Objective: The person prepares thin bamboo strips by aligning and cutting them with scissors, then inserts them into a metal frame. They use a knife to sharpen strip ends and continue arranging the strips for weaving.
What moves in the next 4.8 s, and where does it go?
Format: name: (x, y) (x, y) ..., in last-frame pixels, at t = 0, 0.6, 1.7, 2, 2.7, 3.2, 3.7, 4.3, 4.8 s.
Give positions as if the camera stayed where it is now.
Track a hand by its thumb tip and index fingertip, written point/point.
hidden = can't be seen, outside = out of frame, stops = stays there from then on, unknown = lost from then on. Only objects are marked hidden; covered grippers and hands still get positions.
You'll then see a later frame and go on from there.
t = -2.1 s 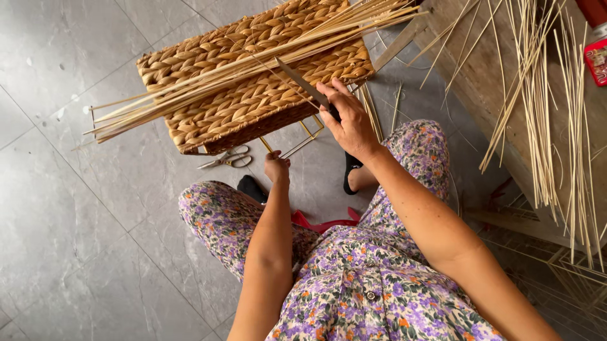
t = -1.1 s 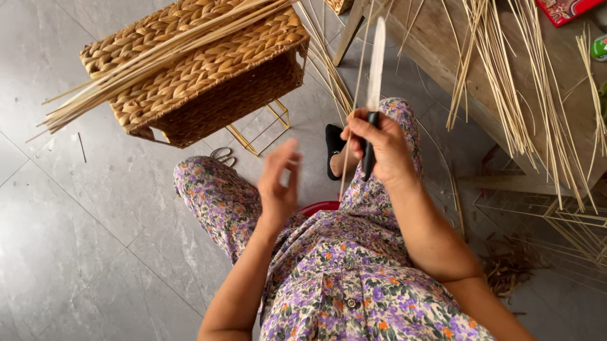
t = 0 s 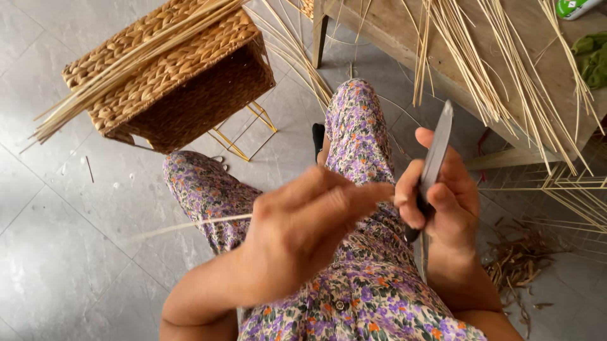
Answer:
black-handled knife: (429, 175) (352, 201) (339, 203) (337, 203) (334, 199) (335, 203) (329, 197) (321, 187) (320, 182)
thin bamboo strip: (249, 216) (257, 203) (237, 205) (230, 202) (230, 204) (232, 191) (234, 189) (250, 187) (250, 189)
left hand: (359, 204)/(378, 179) (312, 188)/(317, 178) (303, 192)/(306, 181) (305, 191)/(303, 178) (304, 188)/(300, 176) (305, 193)/(303, 183) (299, 178)/(298, 172) (293, 170)/(286, 161) (303, 168)/(283, 155)
right hand: (437, 190)/(419, 140) (369, 202)/(337, 165) (359, 206)/(327, 179) (356, 207)/(325, 180) (354, 203)/(322, 175) (354, 198)/(319, 183) (343, 193)/(316, 170) (330, 177)/(307, 158) (329, 172)/(307, 159)

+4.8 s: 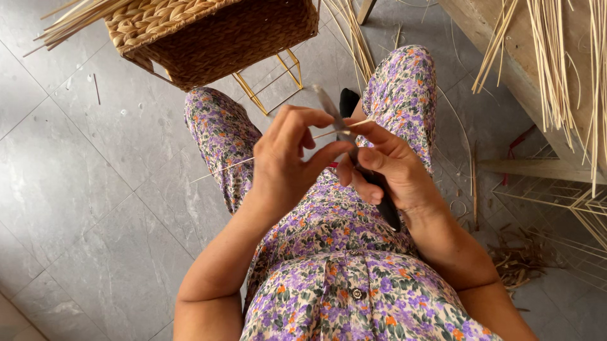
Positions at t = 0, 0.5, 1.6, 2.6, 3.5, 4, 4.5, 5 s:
black-handled knife: (357, 156) (410, 138) (386, 157) (380, 158) (382, 159) (380, 157) stops
thin bamboo strip: (280, 150) (326, 128) (347, 140) (351, 137) (351, 138) (349, 138) (350, 134) (352, 126)
left hand: (346, 138)/(327, 119) (238, 105)/(226, 96) (358, 145)/(365, 114) (354, 136)/(364, 108) (358, 131)/(366, 110) (357, 130)/(362, 115) stops
right hand: (371, 149)/(347, 128) (423, 133)/(390, 105) (402, 163)/(384, 111) (394, 165)/(382, 112) (400, 164)/(385, 115) (400, 161)/(378, 116) (390, 154)/(375, 111) (393, 147)/(371, 108)

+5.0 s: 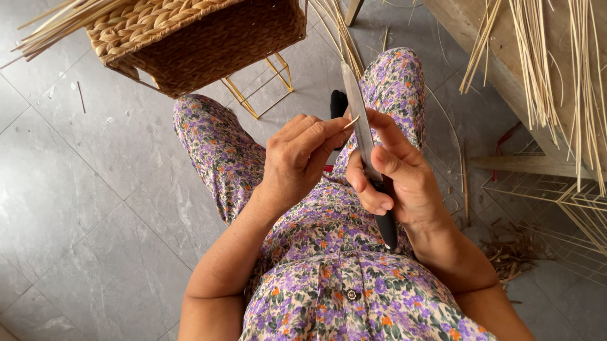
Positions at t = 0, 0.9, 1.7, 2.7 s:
thin bamboo strip: (341, 130) (341, 128) (358, 111) (438, 19)
left hand: (343, 134)/(348, 119) (335, 137)/(350, 123) (340, 136)/(345, 125) (392, 63)/(387, 54)
right hand: (383, 149)/(360, 111) (388, 142)/(366, 111) (377, 140)/(355, 115) (372, 120)/(347, 89)

